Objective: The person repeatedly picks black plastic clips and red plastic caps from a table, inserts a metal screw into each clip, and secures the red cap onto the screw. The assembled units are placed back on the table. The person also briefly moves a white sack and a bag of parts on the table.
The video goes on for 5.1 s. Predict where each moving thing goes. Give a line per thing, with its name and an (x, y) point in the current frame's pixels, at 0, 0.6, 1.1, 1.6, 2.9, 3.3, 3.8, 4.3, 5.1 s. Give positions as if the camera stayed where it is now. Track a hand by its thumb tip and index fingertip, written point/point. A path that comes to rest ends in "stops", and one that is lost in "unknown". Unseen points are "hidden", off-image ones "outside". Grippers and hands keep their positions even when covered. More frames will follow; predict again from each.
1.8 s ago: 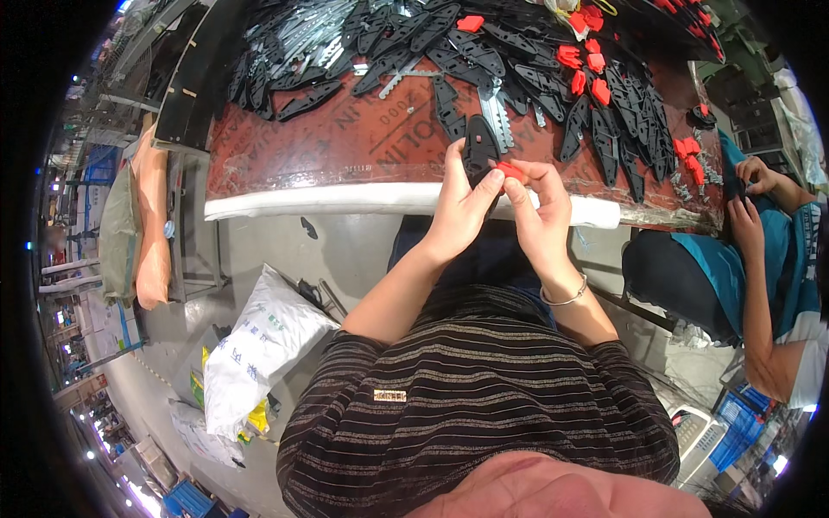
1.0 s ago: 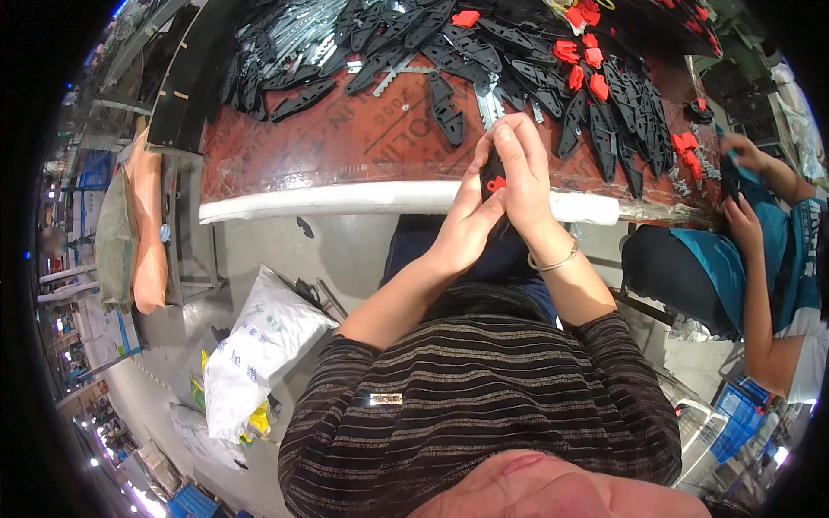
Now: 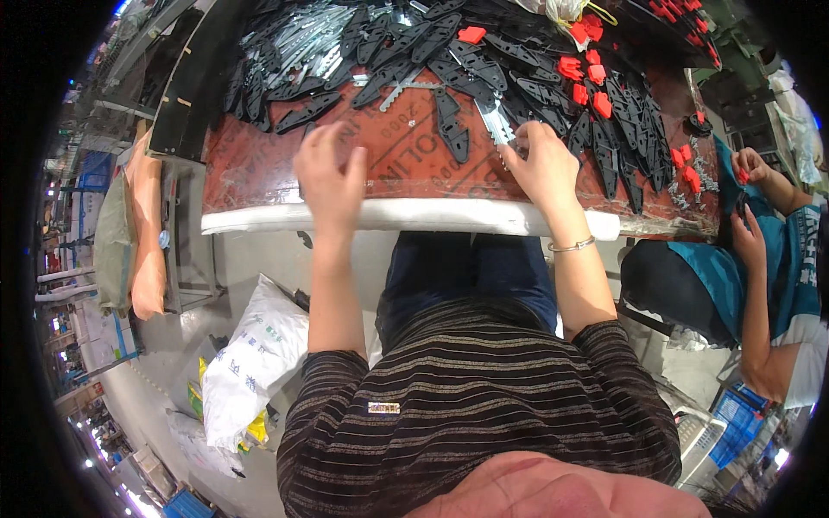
black plastic clip: (451, 126) (453, 128) (437, 137) (433, 133) (457, 130) (230, 133) (245, 134) stops
bunch of silver metal strips: (308, 41) (308, 41) (308, 41) (308, 41) (308, 41) (308, 41) (314, 35) (332, 50) (305, 53)
left hand: (359, 149)/(341, 125) (427, 134)/(454, 137) (433, 127)/(438, 121) (433, 128)/(433, 114) (461, 140)/(439, 103) (233, 124)/(222, 129) (248, 127)/(239, 131) (249, 128)/(241, 130) (253, 123)/(245, 122)
right hand: (502, 151)/(523, 137) (471, 163)/(478, 135) (528, 109)/(532, 80) (513, 132)/(512, 106) (610, 140)/(616, 110) (374, 117)/(350, 82) (264, 76)/(260, 55) (353, 58)/(343, 45) (326, 93)/(324, 71)

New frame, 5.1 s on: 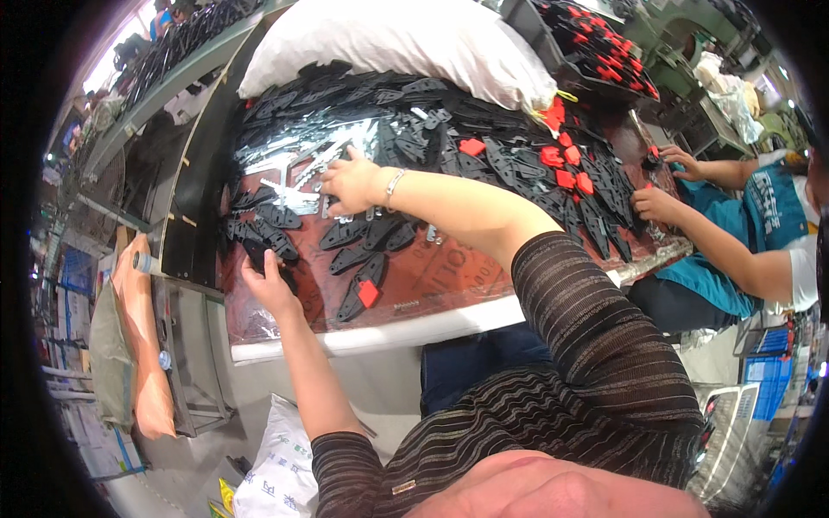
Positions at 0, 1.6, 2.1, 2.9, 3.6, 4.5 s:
black plastic clip: (260, 256) (438, 265) (432, 271) (406, 248) (423, 272) (423, 272)
bunch of small metal springs: hidden hidden (646, 192) (510, 228) (490, 255) (497, 257)
bunch of silver metal strips: (308, 175) (335, 174) stops
left hand: (268, 250)/(256, 249) (449, 265)/(436, 247) (448, 271)/(433, 255) (414, 256)/(395, 235) (486, 268)/(481, 245) (490, 253)/(486, 244)
right hand: (335, 215)/(326, 192) (616, 166)/(632, 147) (641, 186)/(650, 184) (502, 229)/(506, 221) (507, 255)/(503, 245) (504, 256)/(506, 249)

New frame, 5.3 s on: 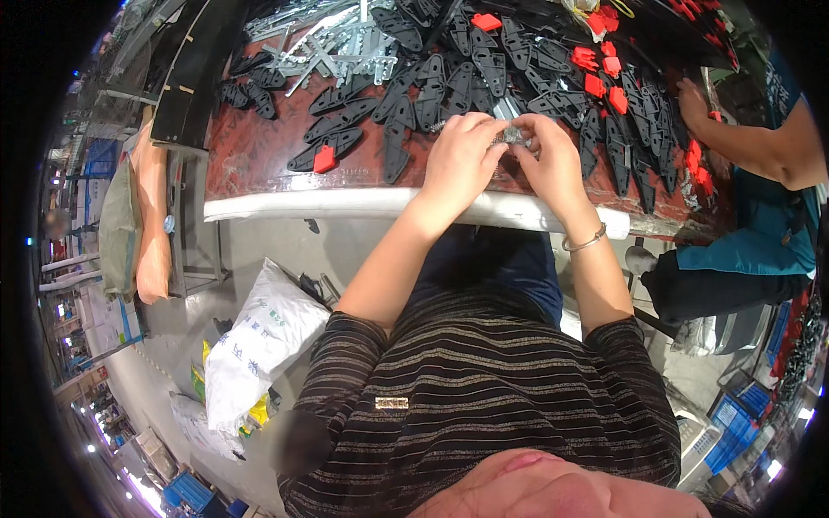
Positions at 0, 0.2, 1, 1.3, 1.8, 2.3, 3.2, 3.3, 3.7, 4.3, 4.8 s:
bunch of small metal springs: (514, 135) (513, 134) (498, 130) (492, 143) (494, 132) (497, 134) hidden hidden hidden hidden hidden
left hand: (503, 149)/(505, 126) (505, 142)/(506, 125) (493, 128)/(495, 121) (486, 128)/(486, 134) (486, 126)/(491, 120) (492, 125)/(490, 128) (500, 135)/(496, 126) (503, 137)/(499, 123) (523, 137)/(523, 107) (527, 148)/(527, 94) (520, 142)/(525, 97)
right hand: (516, 149)/(519, 128) (513, 144)/(520, 132) (503, 135)/(505, 140) (502, 138)/(509, 140) (506, 131)/(514, 130) (509, 139)/(516, 136) (579, 153)/(586, 132) (576, 155)/(585, 134) (589, 153)/(604, 131) (578, 145)/(600, 115) (699, 189)/(760, 205)

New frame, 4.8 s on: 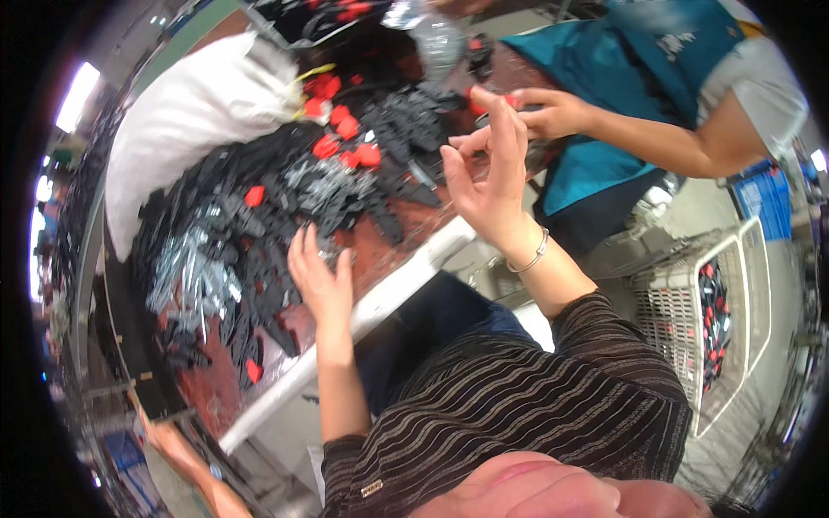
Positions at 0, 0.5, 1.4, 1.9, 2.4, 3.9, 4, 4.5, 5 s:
bunch of small metal springs: hidden hidden (311, 281) (313, 269) (316, 255) stops
left hand: (345, 253)/(313, 226) (335, 254)/(313, 233) (318, 292)/(304, 282) (323, 265)/(311, 253) (321, 261)/(312, 254) (305, 268)/(283, 256) (276, 309)/(247, 299) outside outside
right hand: (455, 150)/(496, 92) (417, 181)/(397, 162) (327, 269)/(318, 261) (321, 252)/(310, 214) (320, 251)/(314, 237) (321, 254)/(313, 238) (320, 254)/(313, 238) stops

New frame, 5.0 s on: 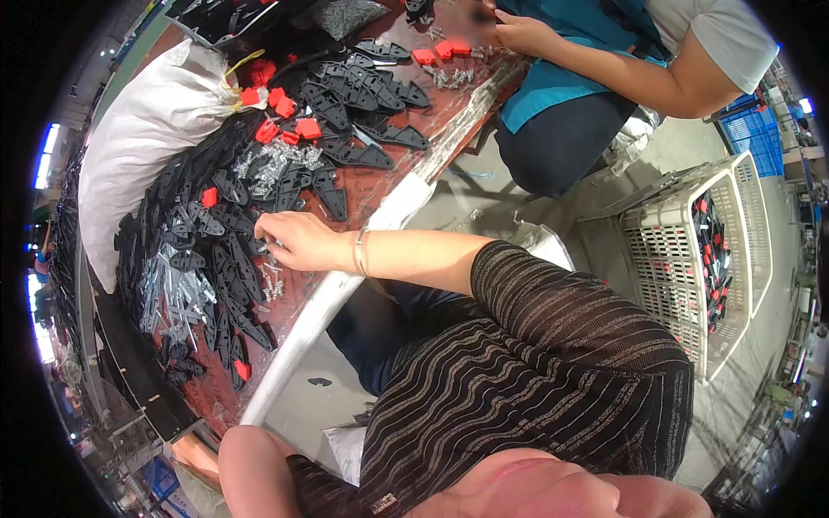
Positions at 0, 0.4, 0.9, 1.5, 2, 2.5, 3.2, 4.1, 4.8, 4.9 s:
black plastic clip with red cap: (238, 364) (238, 364) (238, 364) (238, 364) (238, 364) (238, 364) (238, 364) (244, 360) (225, 388) (225, 390)
bunch of small metal springs: (266, 242) (262, 239) (267, 252) (263, 249) (266, 246) (267, 252) (266, 286) stops
left hand: outside (247, 289)/(228, 278) (265, 260)/(264, 253) (267, 252)/(265, 247) (267, 248)/(272, 244) (264, 241)/(265, 247) (242, 292)/(236, 292) (256, 366)/(231, 354) (233, 384)/(216, 390) (233, 386)/(215, 393)
right hand: (271, 244)/(264, 234) (272, 242)/(265, 228) (269, 246)/(273, 235) (275, 239)/(278, 234) (272, 243)/(279, 240) (277, 244)/(281, 238) (282, 229)/(279, 224) (280, 243)/(274, 232) stops

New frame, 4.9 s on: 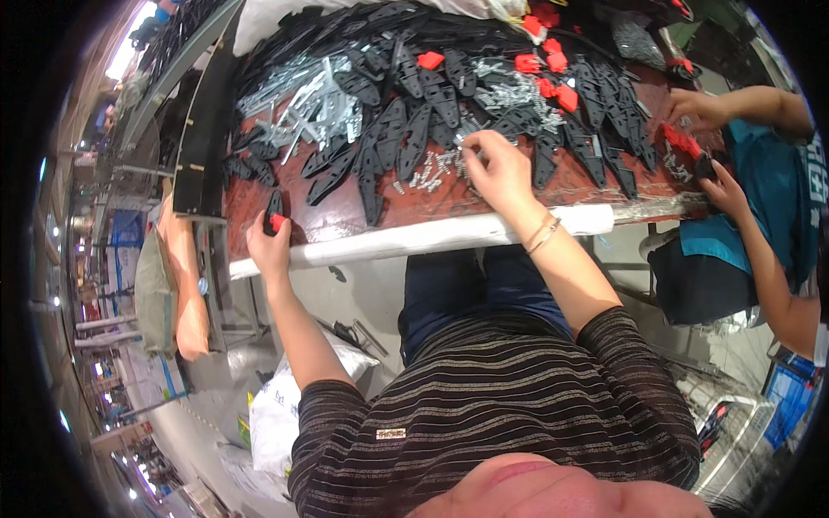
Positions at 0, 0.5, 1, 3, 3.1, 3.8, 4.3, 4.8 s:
black plastic clip: (332, 176) (332, 176) (332, 176) (499, 167) (497, 167) (472, 153) (467, 144) (464, 171)
red plastic cap: (566, 98) (566, 98) (566, 98) (566, 98) (566, 98) (554, 96) (552, 84) (504, 156)
left hand: (285, 219)/(262, 211) (314, 220)/(299, 205) (345, 231)/(344, 221) (499, 173)/(504, 162) (500, 173)/(503, 162) (472, 153)/(471, 132) (466, 141)/(470, 126) (471, 166)/(468, 151)
right hand: (469, 152)/(469, 144) (471, 168)/(476, 162) (478, 185)/(482, 178) (514, 176)/(517, 172) (513, 176)/(517, 172) (557, 113)/(569, 108) (555, 91)/(563, 87) (514, 170)/(517, 156)

